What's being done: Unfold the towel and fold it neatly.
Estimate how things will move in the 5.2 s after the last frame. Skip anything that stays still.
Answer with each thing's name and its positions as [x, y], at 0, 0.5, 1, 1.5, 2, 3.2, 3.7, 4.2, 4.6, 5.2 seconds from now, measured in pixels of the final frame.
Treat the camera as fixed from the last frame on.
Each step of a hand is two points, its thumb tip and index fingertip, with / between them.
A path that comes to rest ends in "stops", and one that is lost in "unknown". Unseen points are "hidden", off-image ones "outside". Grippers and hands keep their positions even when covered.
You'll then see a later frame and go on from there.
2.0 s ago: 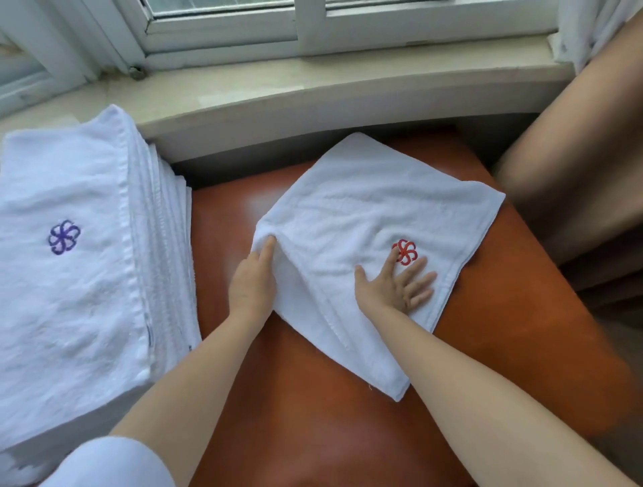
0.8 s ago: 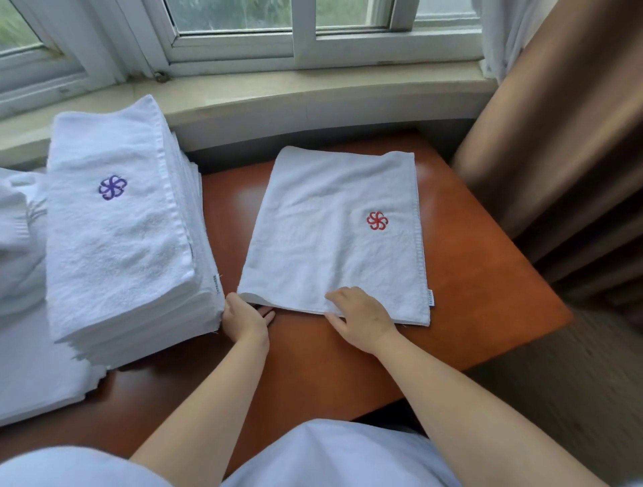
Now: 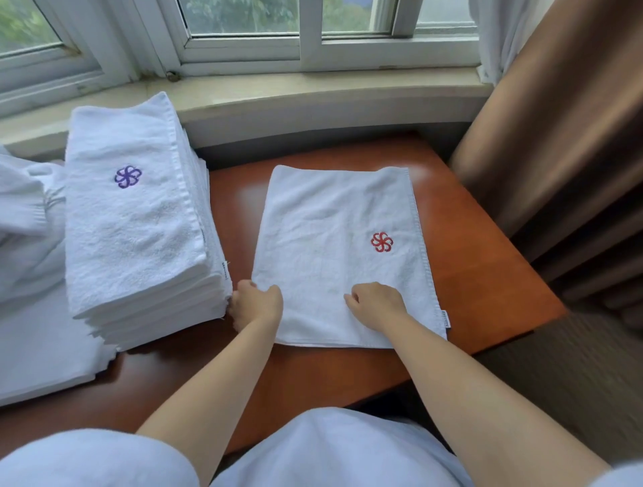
white towel with red flower: [344, 256] [341, 253] [328, 238] [324, 247] [331, 245] [353, 252] [339, 259] [308, 221] [303, 231] [315, 233]
left hand: [266, 292]/[251, 287] [321, 274]/[311, 255] [279, 229]/[302, 205] [248, 238]/[225, 231] [277, 235]/[247, 232] [249, 196]/[220, 189] [263, 244]/[251, 255] [280, 250]/[278, 260] [280, 262]/[272, 267] [297, 308]/[266, 281]
right hand: [348, 291]/[362, 305] [350, 261]/[356, 241] [347, 215]/[353, 212] [376, 216]/[404, 212] [393, 226]/[398, 225] [491, 214]/[517, 195] [400, 141]/[408, 119] [345, 234]/[348, 224] [309, 268]/[315, 269] [361, 277]/[366, 272]

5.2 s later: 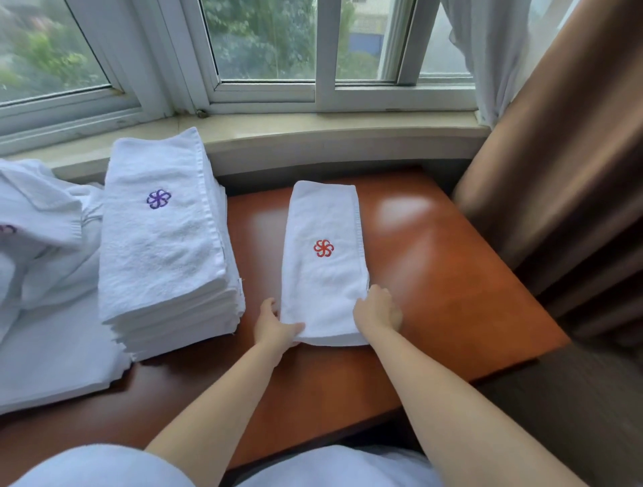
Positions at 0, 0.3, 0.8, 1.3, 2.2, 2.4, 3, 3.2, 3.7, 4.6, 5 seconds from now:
white towel with red flower: [323, 256] [327, 259] [323, 265] [323, 269] [330, 284] [330, 280] [330, 279] [330, 285] [330, 287] [242, 238] [172, 220]
left hand: [304, 326]/[276, 300] [326, 348]/[293, 296] [275, 342]/[283, 334] [281, 324]/[268, 314] [293, 226]/[283, 223] [296, 215]/[286, 199] [302, 205]/[295, 207] [299, 205]/[292, 201] [309, 262]/[306, 239] [182, 184]/[207, 164] [89, 149]/[91, 140]
right hand: [367, 299]/[372, 294] [362, 300]/[356, 293] [369, 340]/[365, 344] [352, 326]/[357, 328] [350, 228]/[350, 224] [346, 211]/[341, 206] [357, 213]/[352, 208] [358, 217]/[364, 216] [341, 248]/[339, 229] [244, 163]/[226, 146] [155, 119]/[153, 141]

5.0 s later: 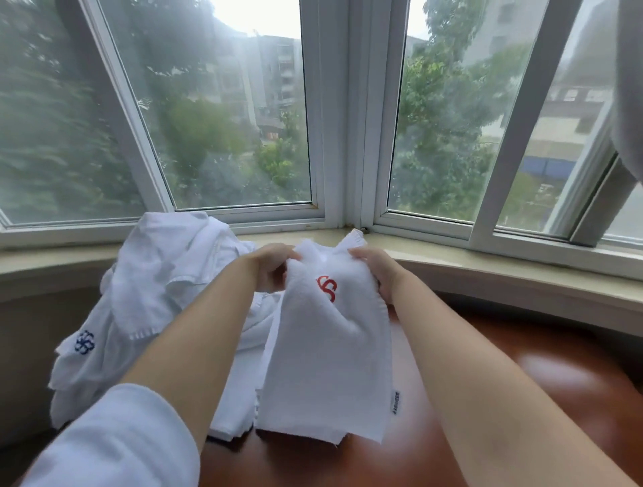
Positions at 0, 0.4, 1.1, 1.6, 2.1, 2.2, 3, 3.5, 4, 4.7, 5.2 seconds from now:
white towel with red flower: [330, 326] [317, 296] [319, 295] [320, 314] [322, 313] [321, 313] [311, 308] stops
white towel with blue-purple flower: [166, 269] [166, 269] [166, 269] [166, 269] [166, 269] [166, 269] [166, 269] [166, 269] [167, 276] [181, 290] [204, 368]
left hand: [300, 264]/[305, 261] [297, 244]/[304, 237] [291, 305]/[291, 294] [292, 285]/[293, 290] [292, 268]/[294, 253] [291, 275]/[285, 260] [280, 347]/[275, 345] [187, 265]/[179, 242] [177, 300]/[190, 303] [185, 250]/[182, 244] [172, 317]/[181, 279]
right hand: [346, 254]/[338, 264] [339, 237]/[339, 229] [331, 292]/[338, 281] [342, 275]/[351, 277] [344, 260]/[352, 244] [341, 271]/[352, 257] [318, 322]/[329, 307] [256, 284]/[252, 277] [206, 264]/[210, 255] [188, 307]/[203, 261] [198, 351]/[197, 343]

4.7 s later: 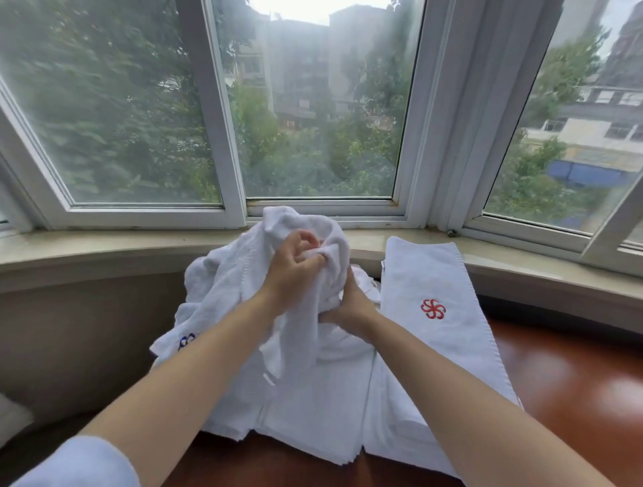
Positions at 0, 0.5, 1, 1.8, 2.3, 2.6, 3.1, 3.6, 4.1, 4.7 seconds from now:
white towel with blue-purple flower: [299, 296] [338, 393] [343, 392] [596, 441] outside [582, 425] [574, 423] [578, 442] [615, 469] [600, 478]
left hand: [326, 253]/[320, 246] [291, 327]/[297, 283] [335, 306]/[356, 322] [636, 356]/[610, 326] [617, 364]/[618, 342] [582, 463]/[547, 436] outside/[528, 454] outside outside outside/[501, 450]
right hand: [311, 317]/[323, 264] [343, 375]/[340, 365] [366, 370]/[366, 360] [629, 342]/[617, 351] outside [624, 475]/outside [579, 474]/[588, 469] outside outside outside

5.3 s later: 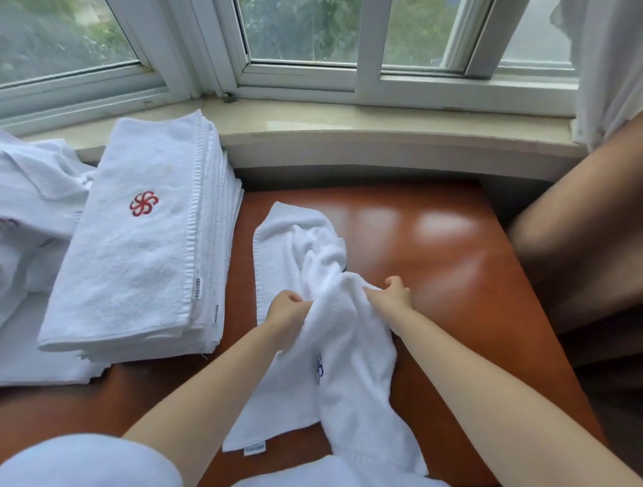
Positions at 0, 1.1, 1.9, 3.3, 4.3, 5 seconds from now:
white towel with blue-purple flower: [327, 326] [344, 284] [347, 293] [353, 282] stops
left hand: [313, 304]/[303, 303] [276, 196]/[256, 197] [275, 120]/[286, 127] [300, 340]/[294, 323] [276, 333]/[267, 326] [273, 320]/[263, 321]
right hand: [361, 286]/[380, 286] [419, 205]/[409, 175] [453, 61]/[462, 44] [434, 334]/[441, 318] [444, 325]/[442, 316] [429, 323]/[428, 323]

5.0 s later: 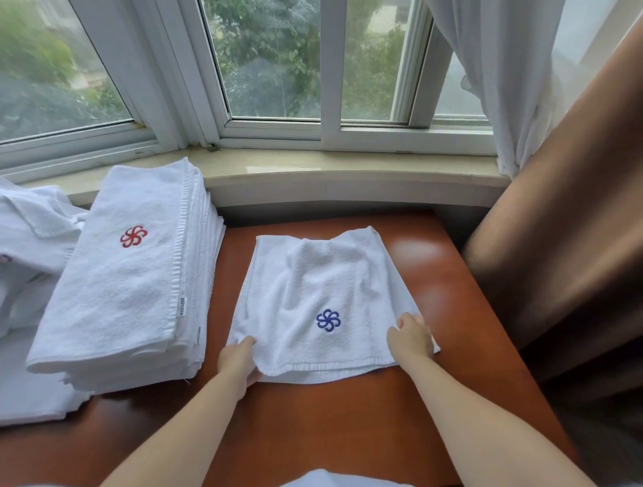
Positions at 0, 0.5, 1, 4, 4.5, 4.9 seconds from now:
white towel with blue-purple flower: [323, 301] [321, 300] [323, 304] hidden hidden [334, 323]
left hand: [254, 341]/[244, 345] [244, 254]/[246, 249] [229, 349]/[222, 348] unknown
right hand: [398, 333]/[396, 332] [390, 249]/[393, 248] [408, 324]/[414, 330] unknown

